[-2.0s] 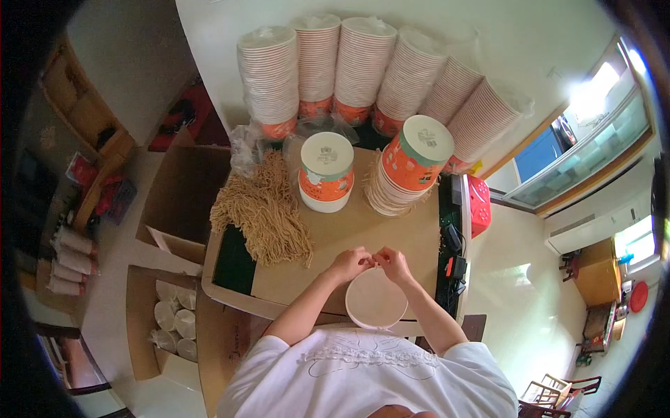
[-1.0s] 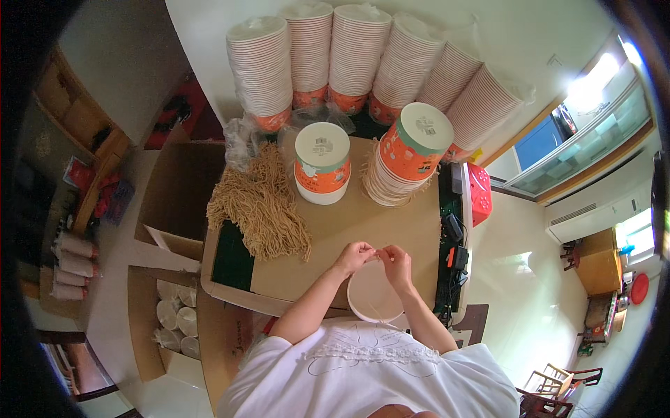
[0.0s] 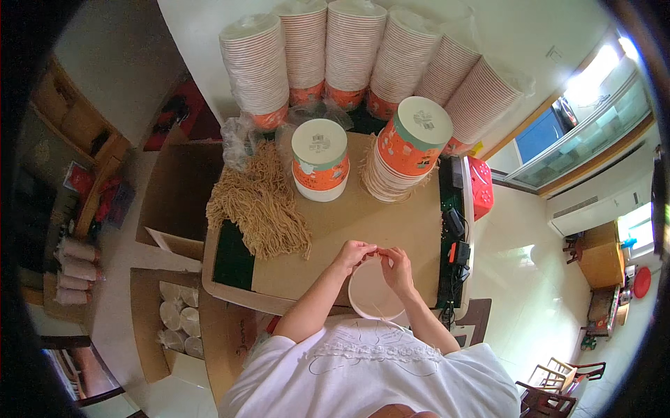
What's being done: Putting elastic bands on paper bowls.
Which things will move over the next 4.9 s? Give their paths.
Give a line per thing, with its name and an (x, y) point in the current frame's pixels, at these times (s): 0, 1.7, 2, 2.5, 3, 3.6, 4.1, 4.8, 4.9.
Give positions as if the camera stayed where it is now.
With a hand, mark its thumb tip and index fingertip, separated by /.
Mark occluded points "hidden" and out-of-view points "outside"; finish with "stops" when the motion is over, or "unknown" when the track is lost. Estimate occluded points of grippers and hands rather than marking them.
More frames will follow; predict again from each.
left hand: (375, 246)/(377, 250) (370, 249)/(373, 249) (369, 248)/(371, 248) (366, 254)/(368, 254) (371, 252)/(374, 250) (366, 251)/(369, 249) (370, 249)/(373, 244) (367, 239)/(365, 239) (367, 238)/(366, 238)
right hand: (384, 256)/(381, 252) (379, 247)/(380, 247) (374, 253)/(377, 253) (377, 252)/(376, 248) (377, 251)/(378, 248) (376, 251)/(377, 247) (376, 248)/(377, 248) stops

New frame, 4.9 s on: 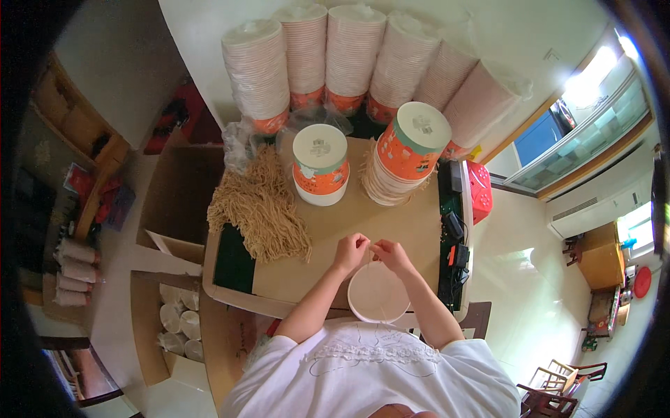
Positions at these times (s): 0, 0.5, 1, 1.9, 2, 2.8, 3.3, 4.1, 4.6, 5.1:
orange printed paper bowl: (378, 293) (379, 291) (373, 292) (373, 293) (372, 294) (372, 293) (371, 291) (376, 290) (375, 288) (362, 285)
tan elastic string: (370, 254) (374, 269) (366, 260) (366, 251) (367, 251) (373, 258) (374, 252) (380, 254) hidden hidden
left hand: (367, 241)/(365, 241) (376, 247)/(375, 251) (358, 246)/(359, 246) (364, 236)/(363, 242) (364, 237)/(363, 242) (373, 256)/(373, 258) (371, 246)/(370, 246) (374, 246)/(370, 246) (369, 246)/(366, 245) (348, 251)/(350, 255)
right hand: (372, 249)/(373, 251) (377, 243)/(376, 246) (376, 256)/(376, 260) (375, 257)/(375, 261) (375, 258)/(375, 262) (378, 254)/(379, 256) (375, 253)/(375, 258) (389, 257)/(388, 261) (392, 259)/(391, 262) (381, 276)/(378, 272)

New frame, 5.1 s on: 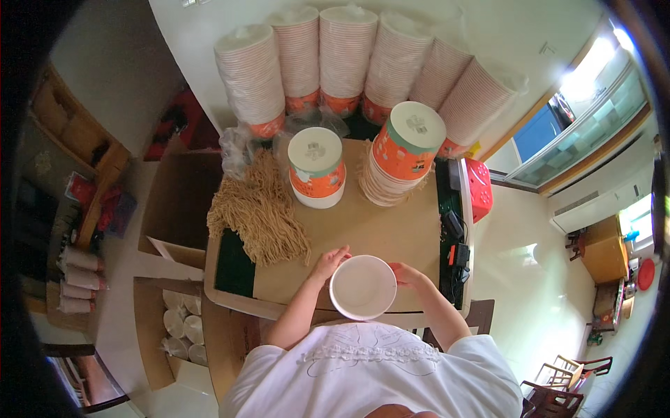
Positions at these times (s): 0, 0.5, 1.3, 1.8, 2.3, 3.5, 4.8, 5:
orange printed paper bowl: (363, 286) (369, 283) (437, 149) (431, 118) (413, 134) stops
left hand: (348, 253)/(350, 257) (364, 264)/(373, 255) (349, 246)/(351, 231) (340, 247)/(340, 236) (339, 246)/(341, 237) (345, 247)/(348, 240) (309, 210)/(306, 202) (295, 195)/(292, 192)
right hand: (382, 277)/(379, 273) (398, 265)/(391, 255) (499, 173)/(502, 150) (476, 138)/(473, 122) (448, 151)/(444, 138) (446, 165)/(441, 146) (370, 204)/(368, 193) (353, 193)/(353, 184)

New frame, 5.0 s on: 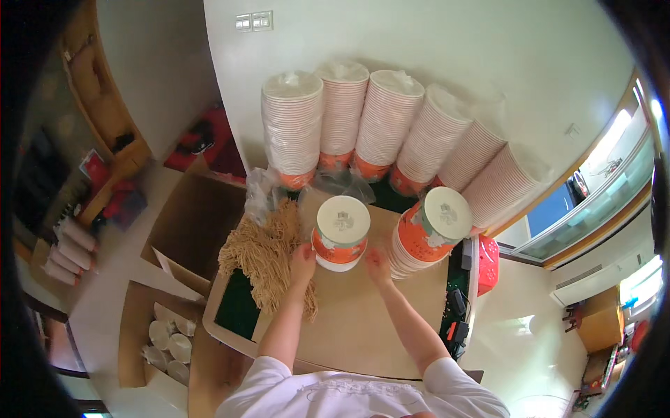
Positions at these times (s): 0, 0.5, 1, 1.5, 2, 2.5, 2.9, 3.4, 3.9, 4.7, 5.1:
orange printed paper bowl: (341, 229) (341, 230) (343, 226) (341, 219) (339, 239) (379, 312) stops
tan elastic string: hidden hidden hidden hidden hidden hidden hidden (326, 334) (363, 363) (382, 340) (371, 347)
left hand: (312, 251)/(310, 246) (308, 244)/(309, 246) (310, 246)/(310, 247) (309, 239)/(308, 235) (302, 247)/(300, 238) (285, 292)/(283, 293) (291, 287)/(285, 287) (331, 348)/(331, 347) (323, 384)/(320, 382) (388, 346)/(391, 337) (368, 348)/(372, 348)
right hand: (369, 259)/(370, 251) (366, 254)/(364, 255) (364, 255)/(363, 256) (365, 251)/(363, 253) (387, 255)/(381, 254) (398, 338)/(399, 333) (397, 345)/(398, 334) (354, 353)/(346, 351) (416, 326)/(417, 337) (431, 327)/(401, 316) (388, 338)/(377, 324)

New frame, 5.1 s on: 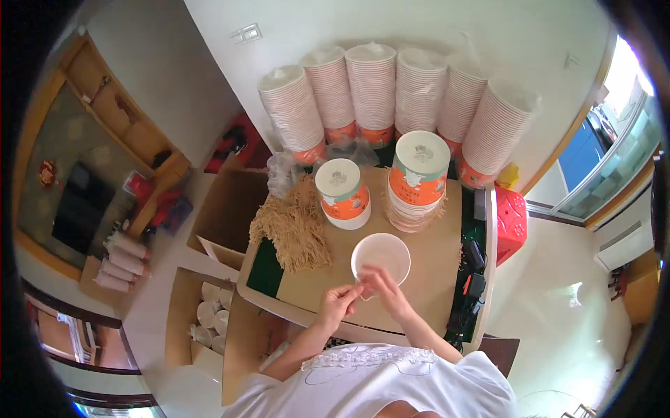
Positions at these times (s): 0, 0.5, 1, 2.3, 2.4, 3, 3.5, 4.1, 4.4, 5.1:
orange printed paper bowl: (380, 259) (380, 259) (380, 259) (388, 294) (388, 294) (389, 294) (403, 289) (398, 298) (393, 305) (390, 307)
tan elastic string: (362, 289) (369, 282) (381, 251) (363, 283) (363, 283) (364, 283) (374, 287) (386, 268) (385, 272) (388, 274)
left hand: (359, 290)/(365, 291) (370, 272)/(374, 272) (373, 245)/(371, 240) (354, 284)/(359, 276) (354, 284)/(359, 276) (357, 283)/(361, 278) (374, 277)/(374, 278) (385, 264)/(385, 264) (386, 265)/(386, 266) (390, 273)/(392, 275)
right hand: (375, 278)/(368, 267) (371, 282)/(372, 270) (388, 257)/(389, 259) (368, 286)/(370, 285) (368, 286)/(370, 284) (367, 284)/(369, 282) (361, 309)/(359, 301) (388, 267)/(389, 265) stops

